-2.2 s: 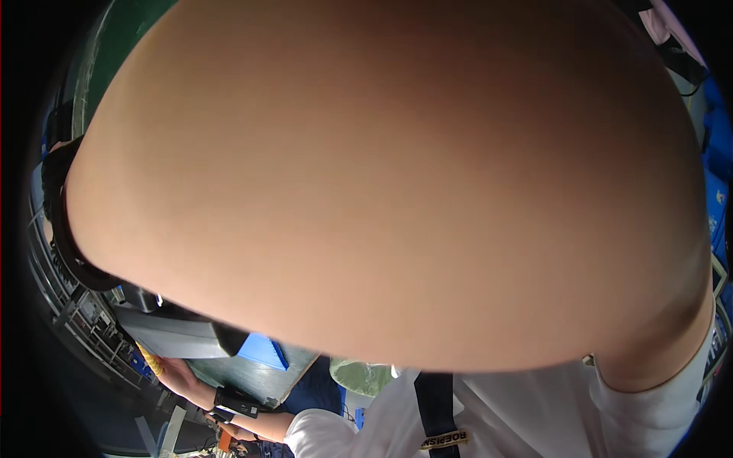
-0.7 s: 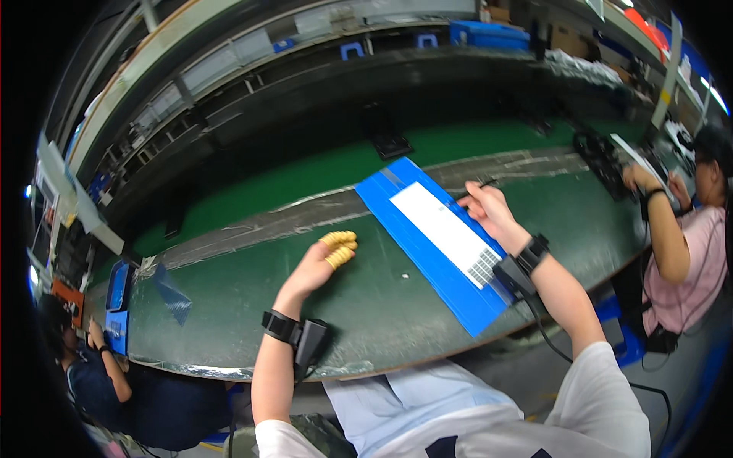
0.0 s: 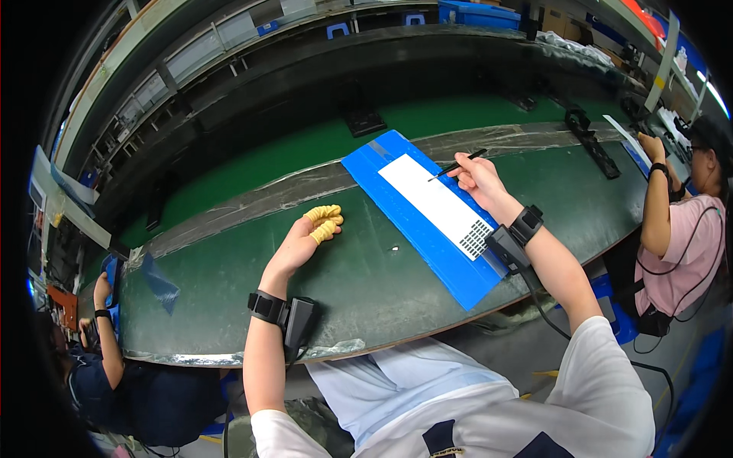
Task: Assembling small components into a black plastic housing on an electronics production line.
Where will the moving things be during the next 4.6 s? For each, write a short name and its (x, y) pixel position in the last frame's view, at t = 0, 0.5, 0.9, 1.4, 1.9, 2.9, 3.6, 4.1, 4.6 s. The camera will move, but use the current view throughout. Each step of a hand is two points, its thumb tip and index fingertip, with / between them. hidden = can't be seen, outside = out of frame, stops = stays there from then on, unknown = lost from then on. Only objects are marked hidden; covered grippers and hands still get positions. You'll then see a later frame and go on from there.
dark metal tweezers: (458, 164) (454, 167) (453, 165) (461, 160) (441, 175) (392, 222) stops
black plastic housing: (360, 112) (360, 112) (349, 125) (410, 266) (355, 286) (340, 267) stops
left hand: (334, 224)/(340, 210) (327, 154)/(334, 141) (336, 146)/(331, 142) (411, 215)/(387, 220) (339, 308)/(325, 257) (364, 312)/(334, 259) stops
right hand: (458, 154)/(454, 168) (453, 155)/(450, 161) (451, 151)/(451, 158) (463, 149)/(458, 152) (442, 160)/(436, 166) (383, 222)/(382, 215) stops

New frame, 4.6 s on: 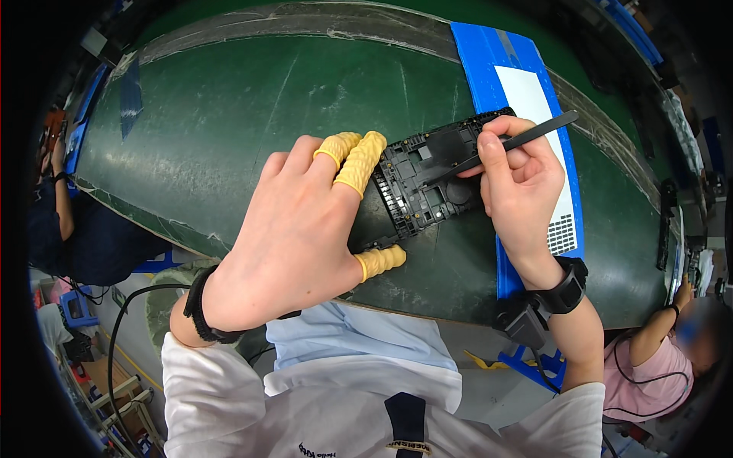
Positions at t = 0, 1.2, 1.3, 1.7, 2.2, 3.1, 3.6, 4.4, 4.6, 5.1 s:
dark metal tweezers: (502, 147) (557, 132) (600, 144) (597, 167) (587, 180) (586, 180) (587, 188) (609, 178) (616, 180) (579, 132)
black plastic housing: (412, 183) (425, 194) (430, 184) (401, 151) (220, 103) (218, 63) outside outside stops
black plastic housing: hidden (623, 70) (623, 70) (623, 70) (623, 70) (623, 70) (623, 70) outside (536, 108) (498, 159)
small black adhesive pad: hidden hidden hidden hidden hidden (535, 206) (541, 213) (561, 172) (574, 163) (505, 161)
left hand: (373, 252)/(371, 147) (382, 262)/(420, 182) (363, 275)/(367, 131) (341, 254)/(238, 92) (300, 57)/outside (210, 102)/(192, 43) outside outside (495, 137)/(503, 119) (435, 213)/(454, 120)
right hand: (484, 136)/(486, 127) (561, 113)/(549, 109) (607, 129)/(594, 120) (607, 156)/(595, 152) (584, 169)/(578, 165) (592, 163)/(583, 160) (592, 174)/(588, 169) (621, 166)/(615, 162) (632, 170)/(624, 165) (579, 114)/(573, 109)

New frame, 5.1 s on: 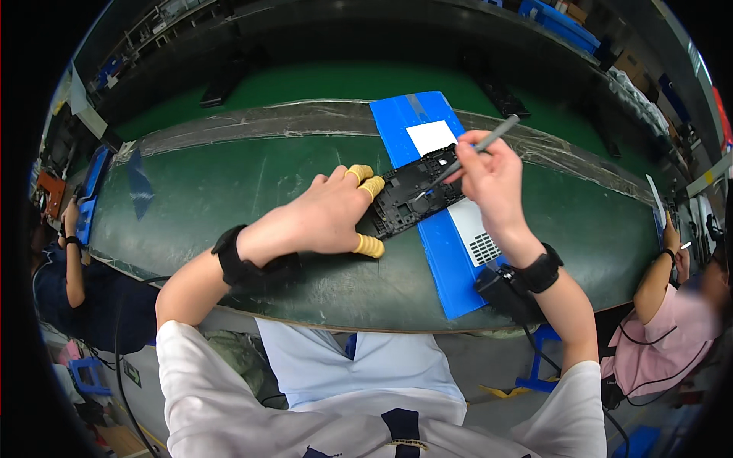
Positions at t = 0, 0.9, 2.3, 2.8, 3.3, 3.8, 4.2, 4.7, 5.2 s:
dark metal tweezers: (467, 157) (434, 167) (436, 165) (438, 162) (513, 198) (526, 197) (522, 200) (526, 205) (522, 207)
black plastic housing: (395, 199) hidden (390, 208) (397, 212) (419, 218) (278, 164) (262, 185) (265, 118) (261, 65)
small black adhesive pad: (415, 199) (401, 211) (401, 211) hidden hidden hidden hidden hidden hidden
right hand: (461, 144)/(459, 142) (424, 155)/(422, 153) (428, 154)/(427, 153) (437, 142)/(432, 146) (519, 181)/(511, 182) (524, 184)/(519, 186) (520, 190)/(517, 190) (529, 191)/(522, 189) (523, 196)/(518, 193)

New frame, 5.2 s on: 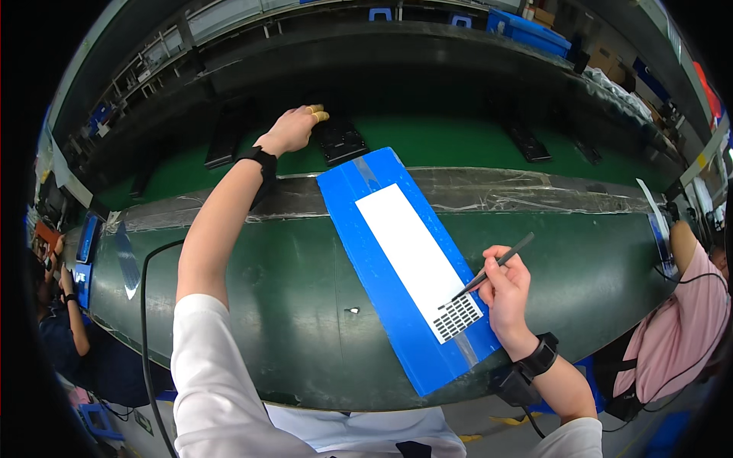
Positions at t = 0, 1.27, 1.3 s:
dark metal tweezers: (491, 269) (448, 253) (443, 247)
black plastic housing: (338, 135) (366, 262) (369, 263)
small black adhesive pad: (442, 307) (395, 285) (380, 289)
left hand: (305, 130)/(323, 117) (344, 314)/(336, 253) (350, 318)/(339, 257)
right hand: (492, 257)/(486, 254) (459, 233)/(456, 226) (444, 230)/(442, 222)

